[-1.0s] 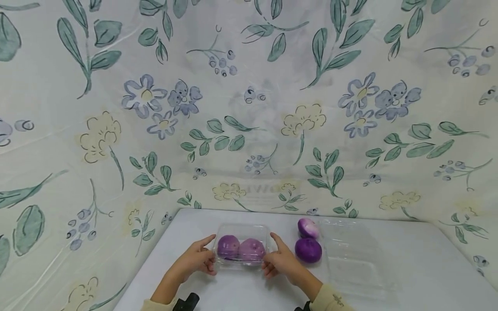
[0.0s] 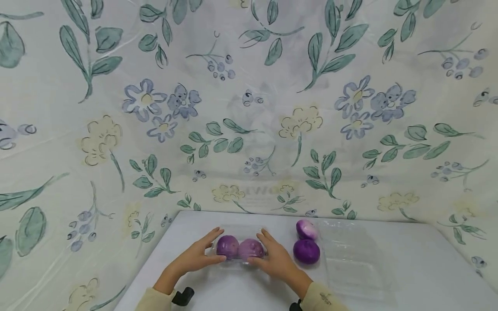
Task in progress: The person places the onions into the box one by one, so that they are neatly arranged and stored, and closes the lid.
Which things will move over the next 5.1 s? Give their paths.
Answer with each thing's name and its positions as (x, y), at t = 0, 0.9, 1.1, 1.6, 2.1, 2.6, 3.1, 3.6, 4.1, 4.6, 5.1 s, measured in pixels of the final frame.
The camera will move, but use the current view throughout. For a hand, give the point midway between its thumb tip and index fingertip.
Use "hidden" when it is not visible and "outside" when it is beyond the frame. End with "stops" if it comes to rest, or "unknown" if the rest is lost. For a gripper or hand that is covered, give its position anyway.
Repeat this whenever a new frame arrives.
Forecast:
clear plastic box with two pinkish onions: (240, 247) (241, 233) stops
left hand: (213, 240) (216, 227) (216, 227) (211, 221) (202, 221) (201, 224) unknown
right hand: (240, 244) (242, 229) (242, 229) (248, 225) (278, 227) (308, 231) (328, 236) (338, 240) (344, 257) (352, 259) (348, 248)

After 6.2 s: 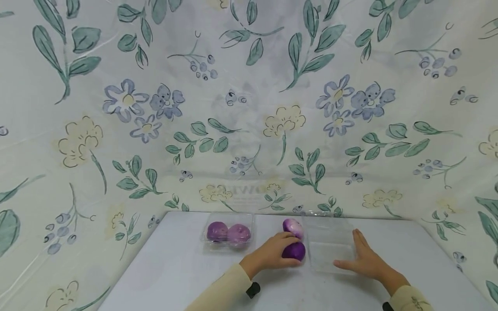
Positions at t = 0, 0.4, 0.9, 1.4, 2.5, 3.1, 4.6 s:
dark purple onion: (293, 251) (291, 251) (292, 251) (292, 252) (289, 252) (288, 244) (331, 242)
left hand: (287, 249) (284, 250) (286, 250) (285, 250) (282, 251) (280, 242) (324, 240)

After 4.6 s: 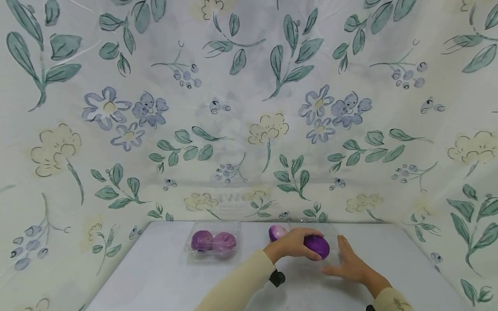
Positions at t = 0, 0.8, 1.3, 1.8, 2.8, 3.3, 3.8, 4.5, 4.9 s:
dark purple onion: (316, 247) (325, 251) (329, 254) stops
left hand: (309, 245) (317, 250) (320, 254) (321, 253) (316, 241) (288, 221) (273, 216) stops

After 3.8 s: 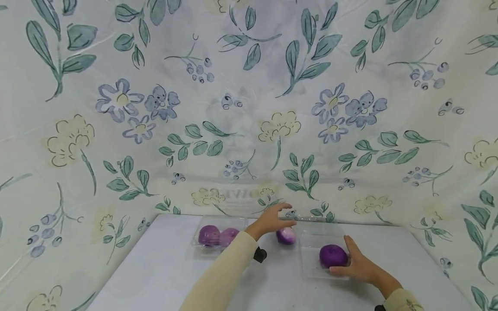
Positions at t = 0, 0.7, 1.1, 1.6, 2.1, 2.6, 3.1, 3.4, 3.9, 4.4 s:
white and purple onion: (286, 235) (286, 235) (286, 235) (287, 232) (286, 232) (288, 221) (304, 224) (308, 233) (312, 246) (313, 253)
left hand: (281, 214) (277, 214) (277, 215) (279, 225) (278, 229) (280, 216) (297, 221) (302, 230) (306, 243) (307, 251)

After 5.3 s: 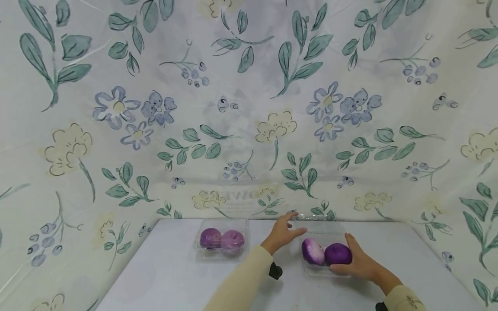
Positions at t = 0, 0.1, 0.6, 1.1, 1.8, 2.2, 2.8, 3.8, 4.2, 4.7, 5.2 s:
left hand: (288, 220) (288, 221) (286, 223) (286, 228) (289, 224) (290, 224) (299, 230) (295, 245) (291, 246) stops
right hand: (325, 247) (325, 247) (325, 247) (325, 247) (325, 247) (325, 247) (325, 247) (339, 244) (340, 252) stops

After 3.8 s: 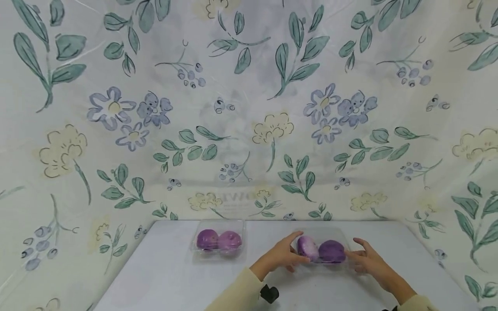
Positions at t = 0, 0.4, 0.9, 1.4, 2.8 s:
dark purple onion: (331, 252) (331, 252) (331, 252) (331, 252) (302, 239)
white and purple onion: (307, 248) (307, 248) (307, 248) (307, 248) (280, 237)
clear plastic clamshell box: (321, 251) (321, 251) (321, 251) (320, 250) (292, 238)
left hand: (292, 245) (288, 245) (288, 245) (287, 246) (265, 233)
right hand: (335, 243) (336, 250) (336, 251) (334, 248) (296, 236)

